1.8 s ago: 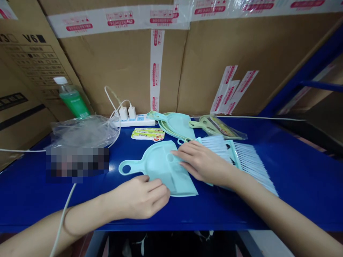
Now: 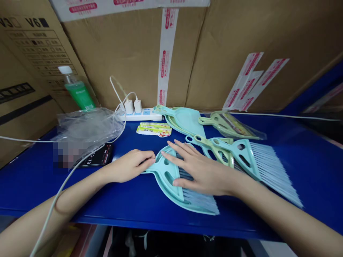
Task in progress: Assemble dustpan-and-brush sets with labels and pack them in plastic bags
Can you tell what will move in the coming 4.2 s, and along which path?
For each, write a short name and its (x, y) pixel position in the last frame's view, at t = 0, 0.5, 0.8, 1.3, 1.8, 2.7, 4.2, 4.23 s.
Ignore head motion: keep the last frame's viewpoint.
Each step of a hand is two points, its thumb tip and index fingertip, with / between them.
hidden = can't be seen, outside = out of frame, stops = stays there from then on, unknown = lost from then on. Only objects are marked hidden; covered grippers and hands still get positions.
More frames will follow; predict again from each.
right hand: (170, 185)/(160, 153) (167, 188)/(157, 154) (167, 188)/(158, 154) (165, 191)/(155, 156) stops

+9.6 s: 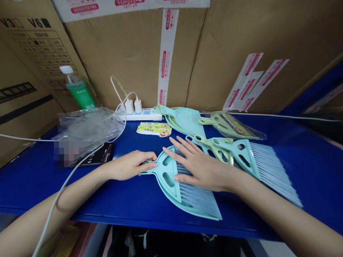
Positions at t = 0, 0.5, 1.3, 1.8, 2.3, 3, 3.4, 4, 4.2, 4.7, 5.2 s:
yellow-green paper label: (155, 129) (155, 129) (155, 129) (155, 129) (153, 129) (182, 149) (189, 163) (192, 171) (193, 174) (196, 178) (196, 179)
light blue dustpan: (188, 120) (193, 118) (195, 119) stops
right hand: (169, 181)/(160, 150) (191, 139)/(184, 133) (199, 131)/(193, 127) (170, 137)/(165, 135) (166, 132)/(166, 134) (192, 159)/(183, 163) (191, 171)/(175, 146) (189, 190)/(176, 148) (189, 193)/(177, 150) (190, 188)/(180, 154) (190, 189)/(178, 154)

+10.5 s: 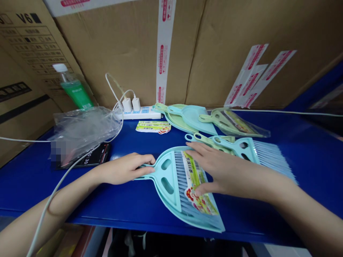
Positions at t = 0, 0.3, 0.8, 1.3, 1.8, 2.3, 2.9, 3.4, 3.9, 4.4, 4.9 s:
right hand: (194, 193)/(183, 156) (191, 187)/(183, 154) (192, 152)/(187, 154) (189, 154)/(187, 154) (189, 154)/(187, 154) (188, 155)/(187, 154) (189, 155)/(187, 155) stops

